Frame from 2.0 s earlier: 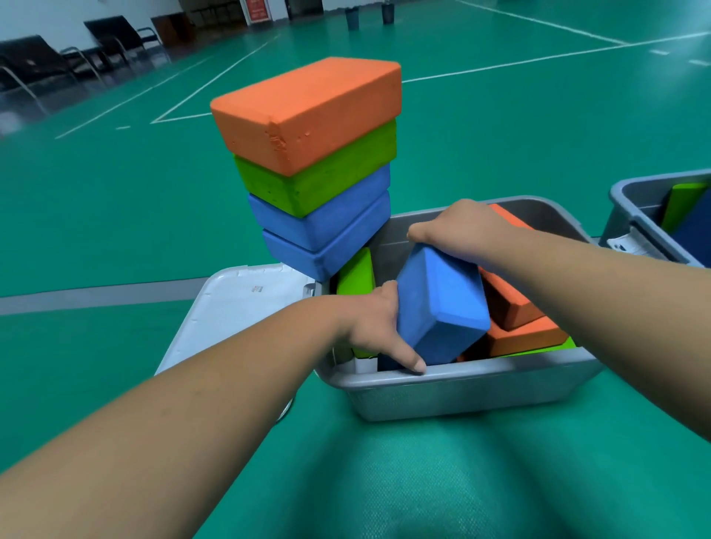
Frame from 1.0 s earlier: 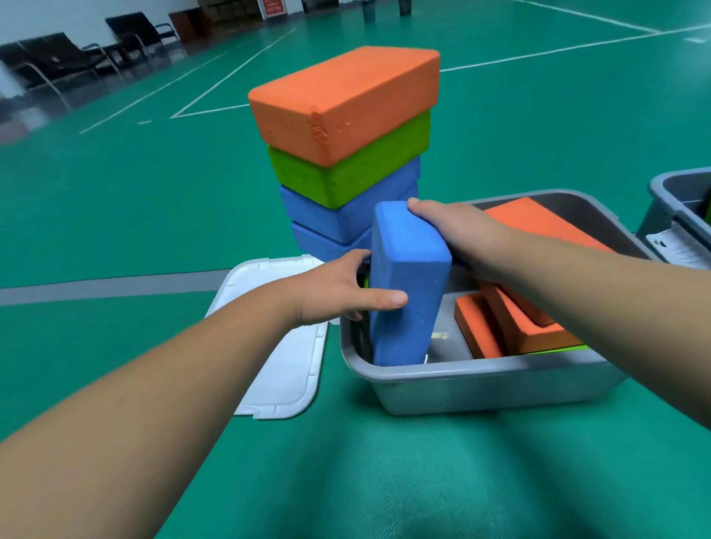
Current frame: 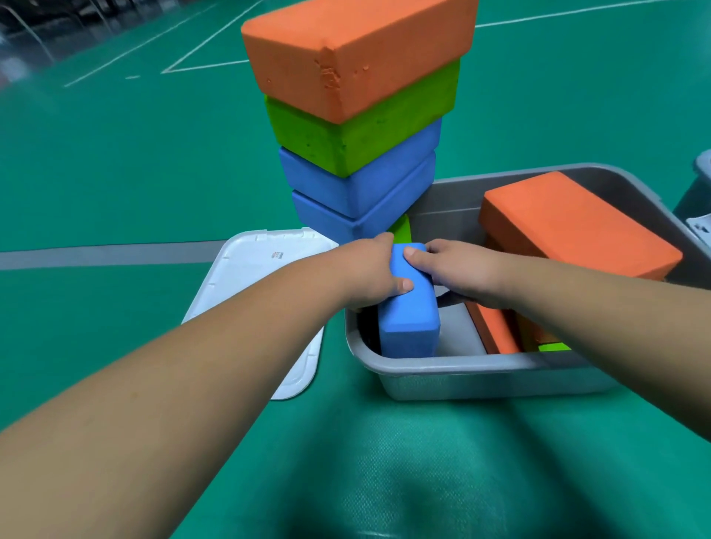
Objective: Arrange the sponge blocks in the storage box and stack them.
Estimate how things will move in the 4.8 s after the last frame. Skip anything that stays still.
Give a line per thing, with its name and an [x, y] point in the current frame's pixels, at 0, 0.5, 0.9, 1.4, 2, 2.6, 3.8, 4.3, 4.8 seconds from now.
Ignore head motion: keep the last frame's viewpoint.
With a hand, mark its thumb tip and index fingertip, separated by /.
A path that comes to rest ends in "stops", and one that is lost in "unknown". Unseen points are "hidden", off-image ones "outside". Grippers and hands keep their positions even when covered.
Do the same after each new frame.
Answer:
blue sponge block: [409, 303] [402, 315] [408, 312] [409, 314] [416, 320] [410, 322] [419, 344] stops
orange sponge block: [575, 228] [575, 228] [575, 228] [575, 228] [575, 228] [575, 228] [584, 220] [552, 233] [499, 301]
left hand: [410, 283]/[388, 258] [400, 301]/[386, 252] [405, 326]/[382, 275] [403, 325]/[374, 289] [411, 336]/[385, 286] [406, 337]/[393, 267] [436, 281]/[429, 287] [454, 286]/[437, 274] [500, 326]/[464, 248]
right hand: [403, 249]/[406, 266] [390, 271]/[405, 267] [414, 276]/[415, 249] [411, 275]/[412, 245] [416, 290]/[414, 250] [408, 291]/[401, 257] [573, 292]/[587, 210] [569, 177]/[585, 162] [477, 222]/[498, 254]

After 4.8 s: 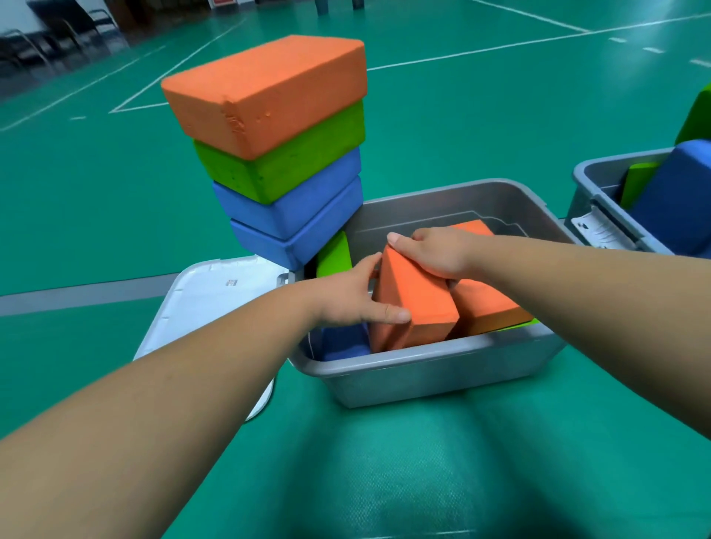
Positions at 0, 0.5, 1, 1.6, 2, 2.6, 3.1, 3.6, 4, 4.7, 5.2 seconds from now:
orange sponge block: [413, 300] [389, 318] [390, 317] [395, 318] [393, 325] stops
orange sponge block: [487, 295] [487, 295] [487, 295] [487, 295] [487, 295] [469, 261] [480, 253] [475, 252] [435, 237] [400, 221] [378, 229]
left hand: [410, 320]/[386, 258] [381, 331]/[369, 280] [382, 352]/[360, 297] [391, 362]/[375, 287] [418, 317]/[379, 290] [413, 319]/[378, 291] [412, 320]/[378, 285] [408, 322]/[377, 286] [410, 323]/[383, 282] [412, 327]/[368, 245] [404, 329]/[353, 253]
right hand: [388, 234]/[415, 260] [370, 267]/[387, 287] [376, 270]/[382, 267] [394, 281]/[393, 272] [443, 287]/[459, 265] [477, 299]/[423, 283] [482, 309]/[469, 275] [484, 299]/[449, 278] [440, 270]/[445, 239] [414, 162]/[444, 161] [389, 220]/[385, 211]

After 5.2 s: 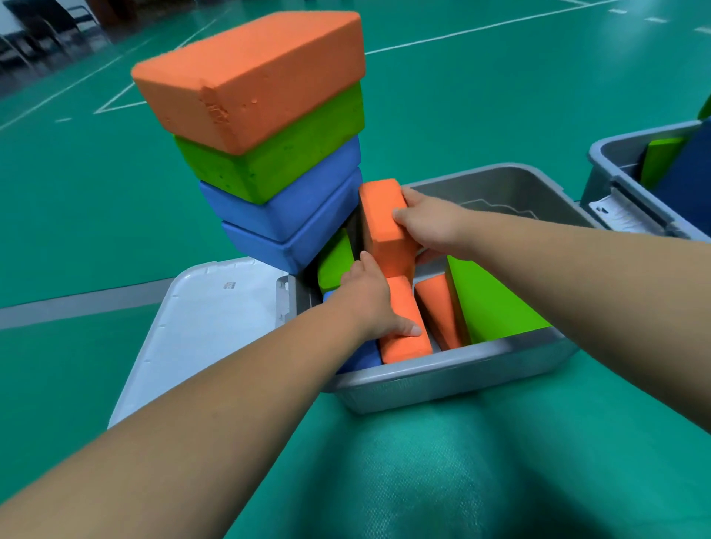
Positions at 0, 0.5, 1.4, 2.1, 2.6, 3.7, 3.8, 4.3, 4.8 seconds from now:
orange sponge block: [387, 226] [371, 241] [384, 243] stops
green sponge block: [491, 300] [491, 300] [498, 295] [489, 295] [468, 291] [455, 284] [456, 284] [453, 286] [450, 289]
orange sponge block: [441, 310] [441, 310] [441, 310] [441, 310] [441, 310] [441, 310] [441, 310] [441, 310] [503, 306]
left hand: [418, 333]/[358, 252] [415, 325]/[369, 250] [415, 341]/[418, 287] [416, 338]/[414, 297] [419, 336]/[410, 289] [453, 279]/[403, 224] [455, 280]/[408, 226] [440, 281]/[417, 238] [440, 281]/[417, 238]
right hand: [396, 214]/[390, 204] [375, 246]/[389, 222] [479, 296]/[493, 259] [483, 286]/[515, 282] [442, 285]/[486, 260] [482, 285]/[488, 292] [464, 269]/[465, 274] [475, 287]/[464, 264] [457, 292]/[467, 268]

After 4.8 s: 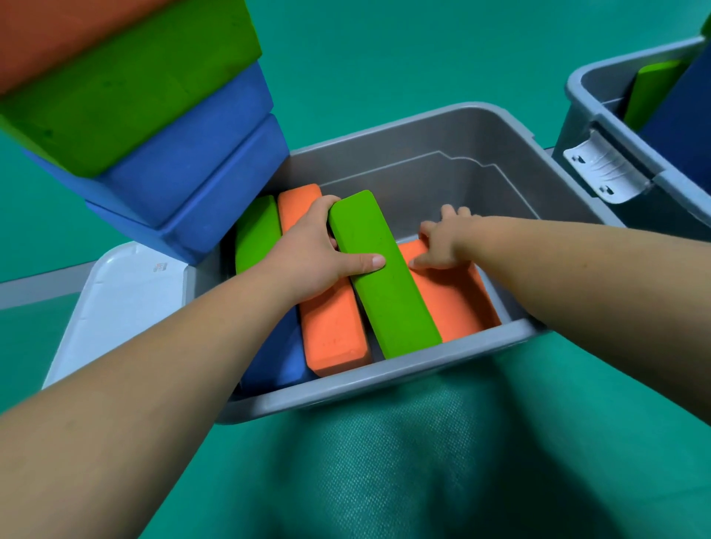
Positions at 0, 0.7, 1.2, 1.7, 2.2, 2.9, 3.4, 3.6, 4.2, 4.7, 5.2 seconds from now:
green sponge block: [384, 276] [376, 278] [393, 281] [380, 281] [384, 286] [400, 300] [400, 292] [395, 295] stops
orange sponge block: [452, 291] [459, 282] [482, 264] [495, 280] [495, 280] [495, 280] [495, 280] [506, 279] [485, 257] [375, 157] [348, 200]
left hand: [377, 262]/[350, 208] [372, 270]/[340, 205] [366, 301]/[381, 269] [348, 318]/[351, 282] [333, 383]/[327, 300] [343, 421]/[307, 328] [384, 327]/[379, 279] [417, 348]/[403, 275] [395, 356]/[421, 289] [391, 349]/[406, 281] [376, 335]/[325, 267]
right hand: [409, 267]/[423, 236] [426, 237]/[476, 198] [451, 232]/[503, 177] [396, 235]/[410, 198] [348, 258]/[374, 203] [348, 287]/[374, 263] [418, 222]/[422, 228] [461, 226]/[484, 195] [455, 239]/[482, 181] [374, 92]/[418, 52] [339, 185]/[364, 169]

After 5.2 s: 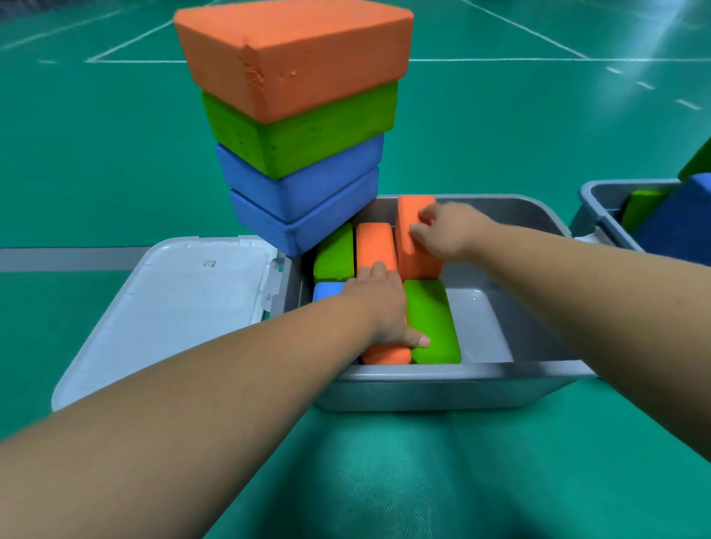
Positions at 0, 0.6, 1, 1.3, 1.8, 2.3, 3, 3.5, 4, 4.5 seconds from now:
chipped orange sponge block: [293, 56] [293, 56] [293, 56] [293, 56] [293, 56] [293, 56] [305, 43] outside [555, 153] [492, 284]
left hand: [426, 341]/[387, 284] [424, 338]/[387, 283] [424, 339]/[388, 282] [422, 337]/[389, 274] [396, 291]/[380, 271] [336, 70]/[354, 26] [317, 67]/[315, 1] [463, 46]/outside [543, 205]/[524, 140] [448, 303]/[441, 268]
right hand: [415, 224]/[430, 217] [413, 255]/[418, 230] [416, 260]/[414, 233] [413, 260]/[416, 233] [432, 257]/[436, 264] [428, 147]/[424, 157] [434, 91]/[428, 93] outside [603, 44]/[657, 40] [487, 249]/[523, 223]

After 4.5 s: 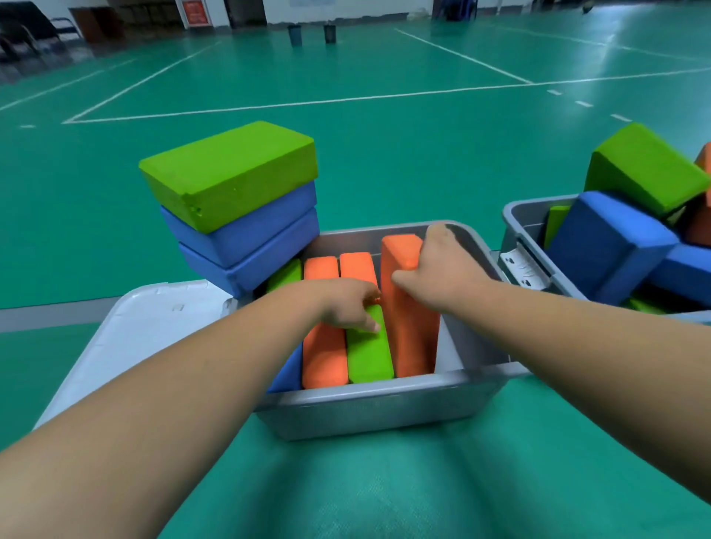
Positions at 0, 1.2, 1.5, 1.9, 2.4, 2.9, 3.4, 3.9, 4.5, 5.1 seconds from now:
chipped orange sponge block: [409, 306] [409, 341] stops
green sponge block: [230, 172] [230, 172] [230, 172] [230, 172] [230, 163] [283, 133] [382, 189] [397, 225] [384, 273] [385, 275]
left hand: [378, 325]/[375, 294] [354, 334]/[369, 301] [356, 332]/[366, 303] [336, 268]/[346, 271] [226, 205]/[219, 156] [277, 194]/[272, 129] [363, 257]/[364, 195] [368, 324]/[361, 284] [362, 325]/[361, 287] [350, 307]/[345, 300]
right hand: [397, 276]/[427, 251] [395, 363]/[397, 307] [395, 368]/[395, 306] [375, 303]/[393, 271] [339, 242]/[347, 244] [336, 134]/[388, 106] [417, 146]/[430, 155] [396, 201]/[426, 179] [385, 318]/[387, 282] [391, 309]/[391, 288]

